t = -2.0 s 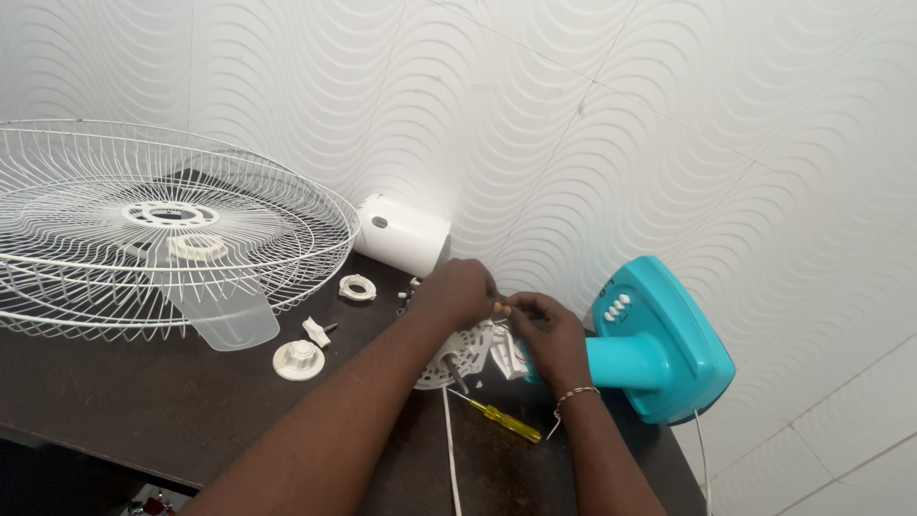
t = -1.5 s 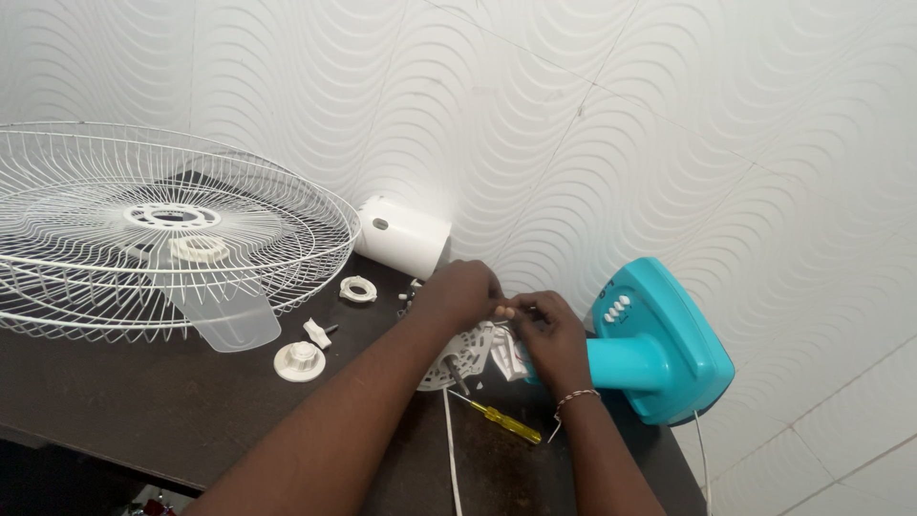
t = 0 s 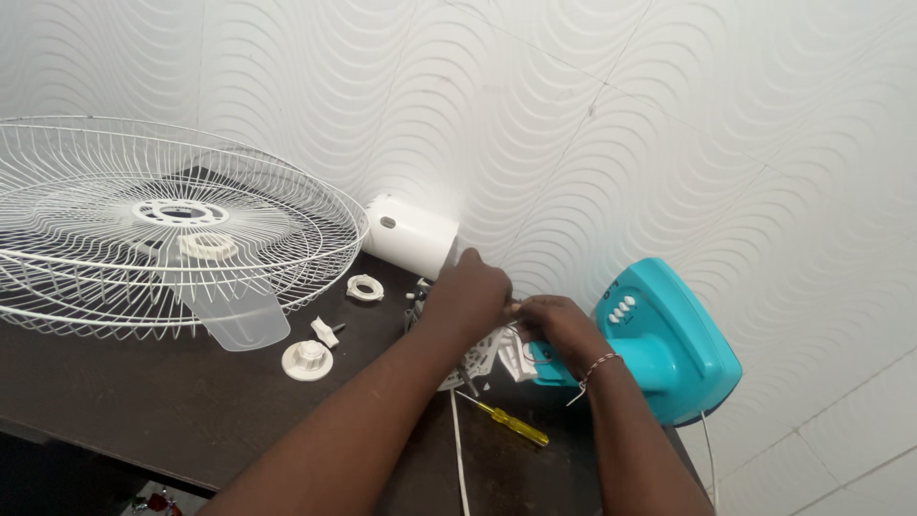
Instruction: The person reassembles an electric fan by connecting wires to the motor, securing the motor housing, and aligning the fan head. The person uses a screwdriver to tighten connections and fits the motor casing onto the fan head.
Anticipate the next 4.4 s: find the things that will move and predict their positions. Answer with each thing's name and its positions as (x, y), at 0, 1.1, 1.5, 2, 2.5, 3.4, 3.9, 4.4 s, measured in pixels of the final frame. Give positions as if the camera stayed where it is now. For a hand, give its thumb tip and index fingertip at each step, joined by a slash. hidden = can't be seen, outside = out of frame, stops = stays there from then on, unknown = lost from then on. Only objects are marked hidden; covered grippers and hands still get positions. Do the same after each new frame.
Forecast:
left hand: (520, 314)/(496, 305) (504, 347)/(498, 333) (506, 339)/(498, 331) (511, 303)/(509, 300) (500, 295)/(496, 294) (502, 285)/(490, 260) (494, 274)/(484, 275) (492, 287)/(490, 276)
right hand: (518, 307)/(511, 320) (519, 310)/(515, 323) (536, 298)/(527, 308) (533, 301)/(524, 311) (533, 299)/(526, 286) (538, 301)/(532, 306) (547, 289)/(539, 281) (540, 293)/(530, 281)

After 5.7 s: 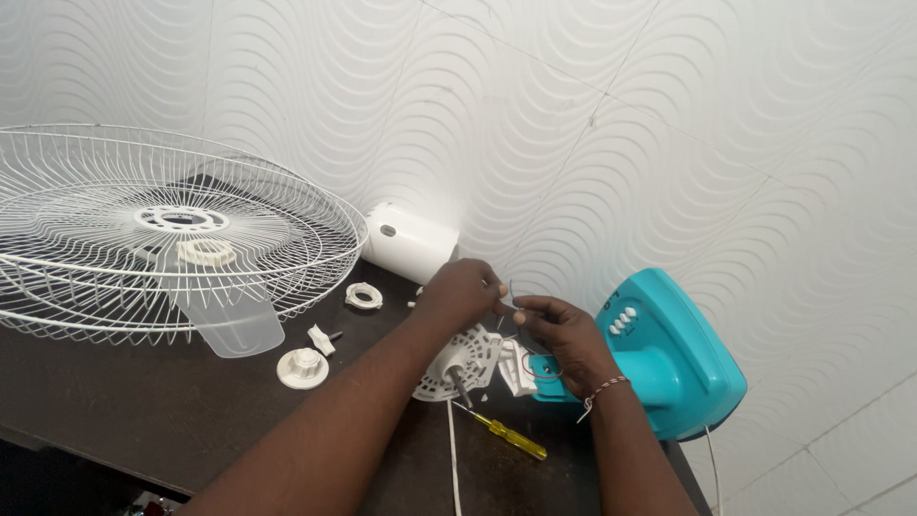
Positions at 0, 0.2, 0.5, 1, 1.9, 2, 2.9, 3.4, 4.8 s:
bunch of thin fan wires: (509, 312) (509, 313) (508, 314) (512, 315) (517, 316) (516, 315) (508, 316) (510, 316) (527, 328)
left hand: (506, 287)/(493, 288) (510, 295)/(501, 299) (512, 295)/(507, 296) (509, 306)/(505, 309) (514, 312)/(504, 312) (515, 312)/(505, 309) (506, 309)/(489, 307) (516, 305)/(496, 308) (531, 321)/(496, 319)
right hand: (518, 317)/(514, 305) (517, 320)/(511, 305) (516, 310)/(510, 308) (524, 311)/(520, 297) (522, 303)/(519, 313) (521, 301)/(518, 313) (583, 272)/(556, 309) (567, 367)/(560, 350) (531, 322)/(519, 330)

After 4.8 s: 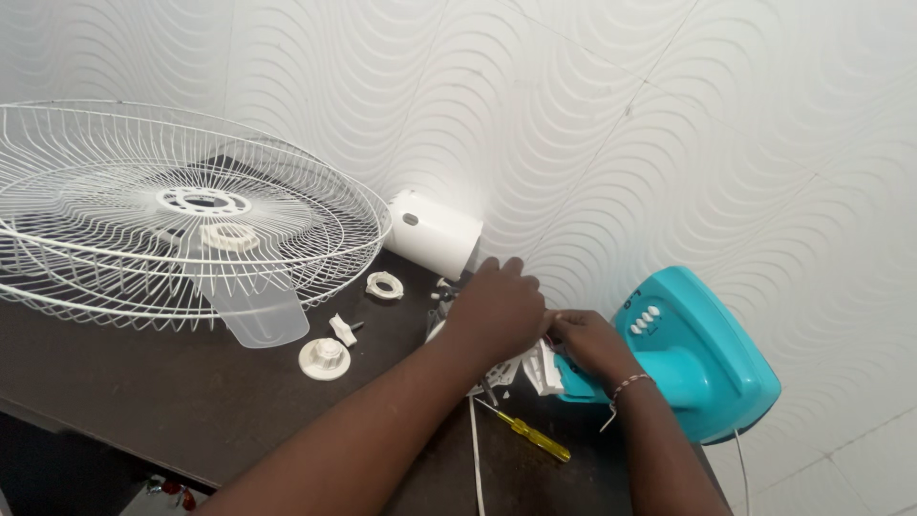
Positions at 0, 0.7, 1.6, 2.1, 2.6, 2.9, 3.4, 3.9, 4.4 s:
bunch of thin fan wires: (547, 327) (527, 313) (558, 306) (558, 317) (547, 319) (546, 317) (558, 332) stops
left hand: (554, 322)/(516, 318) (517, 309)/(503, 305) (539, 313)/(549, 277) (554, 322)/(551, 323) (530, 310)/(548, 287) (541, 316)/(551, 287) (547, 319)/(541, 313) (550, 324)/(553, 312) (552, 326)/(551, 315)
right hand: (550, 320)/(537, 328) (539, 300)/(551, 310) (561, 318)/(555, 294) (552, 326)/(543, 324) (557, 325)/(571, 287) (548, 327)/(552, 309) (592, 327)/(598, 328) (557, 332)/(568, 322) (559, 333)/(564, 325)

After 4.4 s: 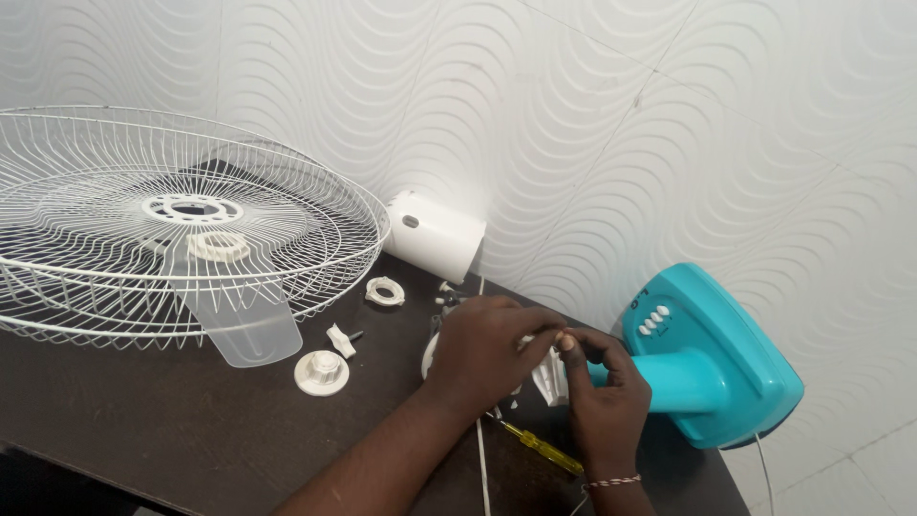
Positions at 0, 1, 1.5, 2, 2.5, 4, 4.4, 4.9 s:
left hand: (557, 335)/(555, 324) (554, 332)/(556, 320) (554, 342)/(555, 329) (555, 339)/(554, 323) (551, 330)/(537, 330) (554, 341)/(542, 334) stops
right hand: (565, 341)/(570, 332) (560, 343)/(569, 328) (560, 345)/(565, 336) (561, 340)/(564, 333) (557, 342)/(567, 334) (558, 344)/(568, 339) (555, 346)/(563, 351) (552, 346)/(554, 344)

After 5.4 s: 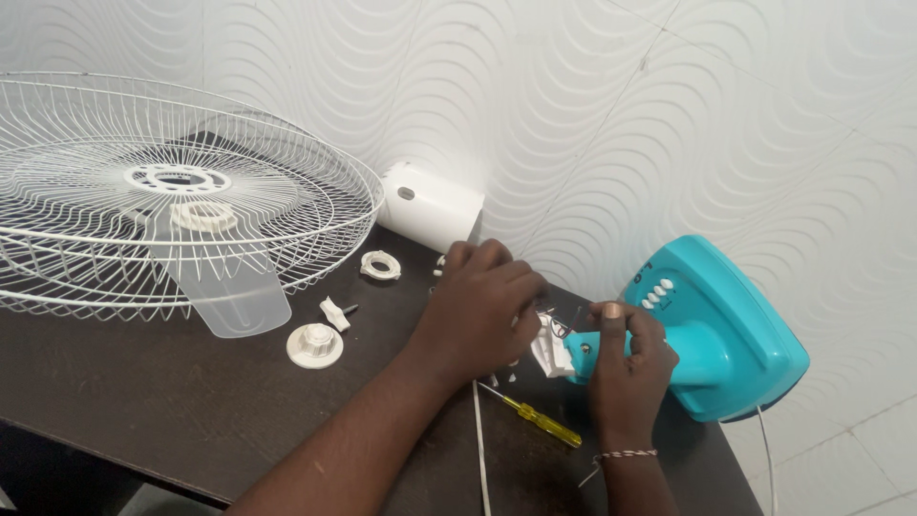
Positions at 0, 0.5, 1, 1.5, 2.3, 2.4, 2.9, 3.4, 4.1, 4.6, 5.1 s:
bunch of thin fan wires: (562, 322) (561, 319) (566, 328) (571, 327) (569, 314) (567, 311) (558, 304) (549, 316) (550, 312) (551, 324) (551, 313)
left hand: (530, 309)/(537, 297) (523, 294)/(532, 282) (545, 296)/(548, 294) (542, 301)/(544, 297) (563, 295)/(558, 291) (563, 296)/(560, 288) (553, 286)/(555, 281) (541, 303)/(548, 294) (543, 295)/(547, 295) (541, 309)/(537, 303) (545, 292)/(541, 286)
right hand: (611, 304)/(598, 311) (597, 315)/(598, 310) (584, 325)/(581, 311) (581, 329)/(578, 314) (563, 310)/(574, 294) (562, 310)/(575, 297) (548, 305)/(610, 263) (546, 318)/(601, 259) (544, 313)/(591, 274) (547, 318)/(594, 273) (544, 307)/(557, 296)

